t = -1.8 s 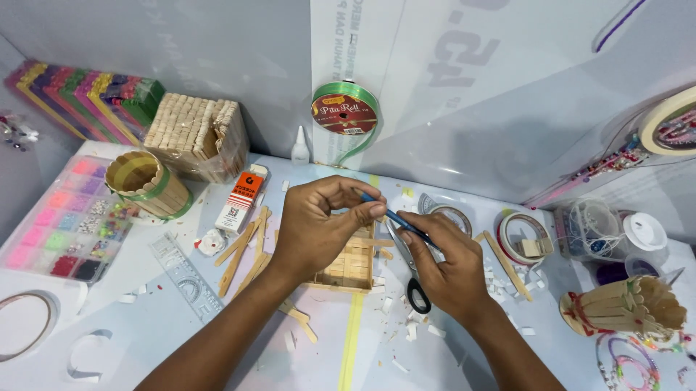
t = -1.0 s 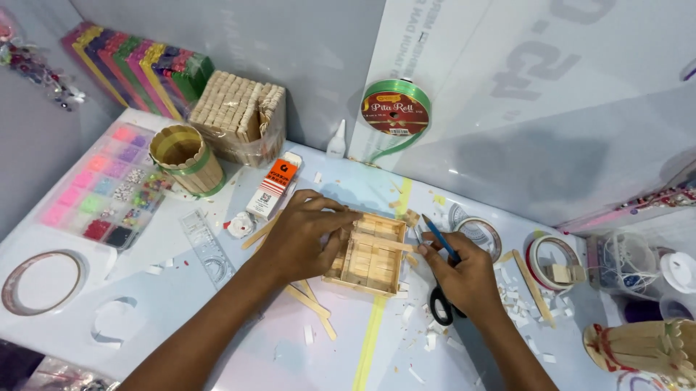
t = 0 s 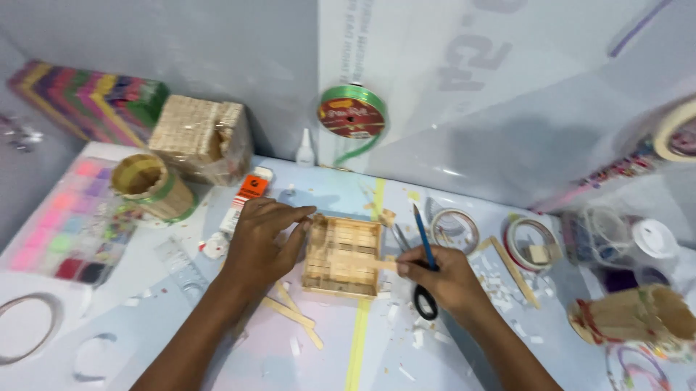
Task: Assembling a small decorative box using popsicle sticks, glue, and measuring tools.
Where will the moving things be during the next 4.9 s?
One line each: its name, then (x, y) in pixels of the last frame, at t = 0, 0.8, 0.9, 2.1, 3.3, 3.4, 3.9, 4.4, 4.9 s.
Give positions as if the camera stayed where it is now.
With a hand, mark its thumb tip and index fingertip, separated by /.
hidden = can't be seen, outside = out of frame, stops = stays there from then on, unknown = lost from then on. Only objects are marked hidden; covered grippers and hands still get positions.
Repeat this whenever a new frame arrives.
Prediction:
blue pencil: (425, 241) (426, 257) (425, 260) (390, 254) (433, 226) (433, 226) (427, 225) (424, 225) (399, 237)
clear plastic ruler: (183, 272) (183, 272) (183, 272) (209, 219) (386, 236) stops
wooden popsicle stick: (368, 262) (372, 276) (377, 282) (368, 282) stops
left hand: (305, 225)/(314, 210) (182, 236)/(186, 213) (196, 280)/(174, 221) (160, 197)/(160, 174) (323, 227)/(334, 219) (324, 228)/(333, 219) stops
right hand: (400, 267)/(400, 258) (405, 277)/(404, 273) (404, 283)/(402, 281) (366, 272)/(377, 234) (416, 239)/(411, 243) (417, 239)/(411, 244) (413, 239)/(408, 243) (407, 240)/(410, 239) (391, 255)/(387, 232)

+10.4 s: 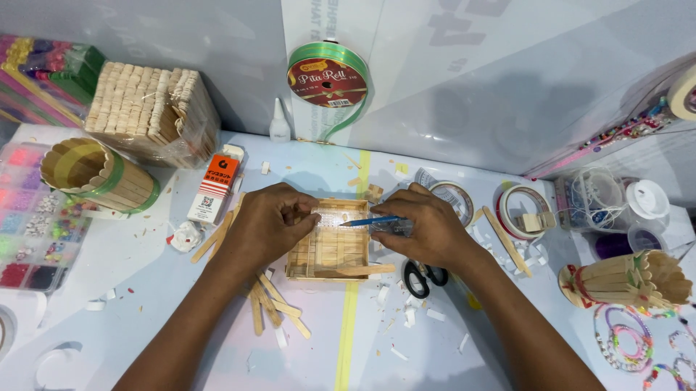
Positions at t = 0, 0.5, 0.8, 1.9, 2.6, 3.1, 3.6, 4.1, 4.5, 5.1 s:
blue pencil: (375, 220) (375, 220) (375, 220) (375, 219) (375, 220) (376, 219) (376, 221) (400, 215) (402, 247) (391, 256)
clear plastic ruler: (370, 223) (370, 222) (370, 222) (371, 222) (368, 222) (369, 221) (371, 222) (385, 210) (379, 237) (383, 248)
wooden popsicle stick: (361, 269) (361, 269) (361, 269) (361, 269) (361, 269) (370, 270) (369, 270) (343, 253) (344, 242) (343, 251)
left hand: (311, 219)/(314, 204) (312, 219)/(313, 206) (312, 219)/(313, 206) (312, 220)/(315, 206) (294, 207)/(303, 196) (350, 272)/(357, 262) (334, 269)/(343, 275) (313, 262)/(337, 248) (321, 258)/(327, 218) (327, 264)/(330, 204)
right hand: (377, 233)/(372, 212) (377, 234)/(372, 213) (377, 234)/(373, 211) (377, 233)/(372, 213) (376, 232)/(370, 214) (375, 232)/(371, 213) (375, 233)/(373, 212) (385, 225)/(389, 202) (387, 248)/(386, 227) (384, 254)/(379, 234)

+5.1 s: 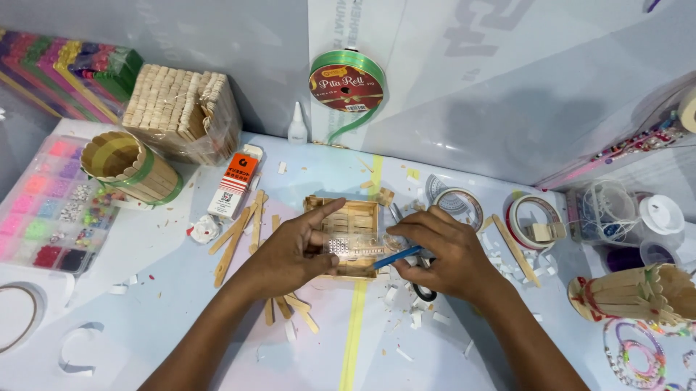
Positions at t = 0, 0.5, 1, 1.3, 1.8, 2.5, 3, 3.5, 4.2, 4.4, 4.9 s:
blue pencil: (401, 255) (455, 230) (470, 209) (468, 213) (466, 217) (474, 224) (475, 223) (472, 226) stops
clear plastic ruler: (394, 248) (399, 198) (416, 206) (417, 208) (416, 209) (424, 210) stops
wooden popsicle stick: (355, 250) (365, 221) (380, 233) (384, 232) (386, 232) stops
left hand: (339, 260)/(343, 203) (332, 241)/(329, 188) (341, 240)/(355, 201) (343, 246)/(359, 216) (346, 248)/(361, 229) (342, 246)/(346, 243) (340, 239)/(346, 234) (340, 246)/(344, 242) stops
right hand: (394, 254)/(390, 234) (408, 228)/(408, 230) (412, 210)/(420, 225) (410, 211)/(410, 223) (405, 213)/(404, 222) (411, 213)/(414, 227) (415, 210)/(422, 226) (412, 215)/(416, 230) stops

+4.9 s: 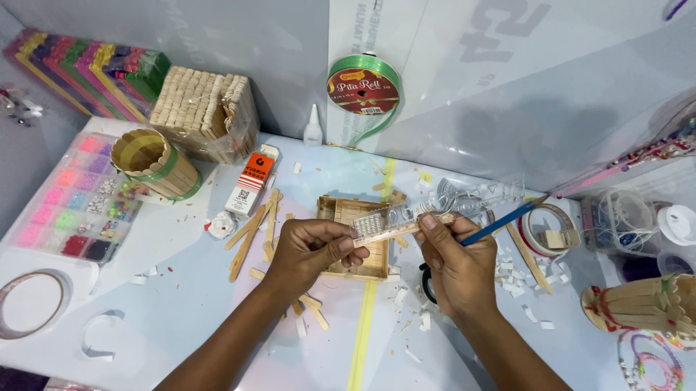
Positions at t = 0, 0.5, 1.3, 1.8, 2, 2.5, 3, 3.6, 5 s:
blue pencil: (486, 231) (487, 231) (486, 231) (481, 240) (479, 241) (486, 237) (483, 239) (448, 255) (495, 285)
clear plastic ruler: (438, 209) (439, 209) (439, 208) (436, 217) (434, 219) (420, 211) (418, 212) (405, 205) (407, 214)
wooden popsicle stick: (401, 230) (402, 229) (402, 225) (395, 231) (392, 231) (388, 226) (380, 227) (363, 219) (364, 227)
left hand: (351, 244)/(358, 242) (351, 241)/(359, 235) (351, 233)/(360, 224) (402, 230)/(406, 225) (402, 226)/(393, 268) (392, 225)/(394, 220) (396, 225)/(396, 221) (377, 216)/(381, 213) (382, 222)/(384, 226)
right hand: (428, 218)/(430, 229) (427, 216)/(435, 230) (429, 213)/(444, 232) (422, 225)/(439, 252) (418, 227)/(449, 253) (432, 217)/(452, 252) (428, 218)/(450, 254) (445, 274)/(446, 229) (416, 256)/(415, 241)

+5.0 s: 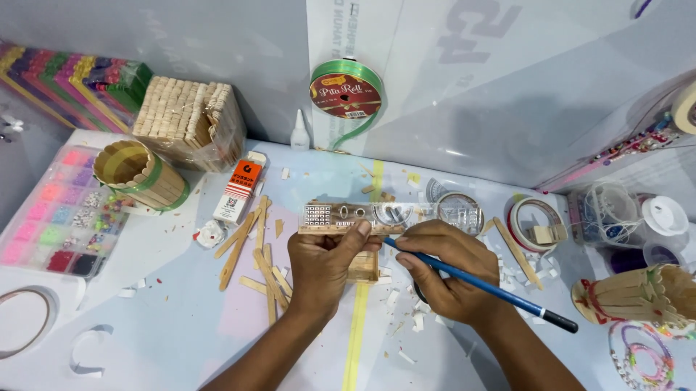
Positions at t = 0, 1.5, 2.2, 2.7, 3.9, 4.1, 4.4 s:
blue pencil: (478, 283) (468, 292) (469, 291) (468, 290) (452, 250) (438, 245) (452, 247)
clear plastic ruler: (393, 216) (391, 214) (391, 214) (391, 213) (391, 214) (392, 217) (406, 211)
right hand: (401, 257)/(399, 243) (395, 259)/(396, 245) (396, 258)/(397, 245) (396, 256)/(396, 244) (420, 229)/(419, 204) (408, 234)/(408, 203) (420, 232)/(424, 201)

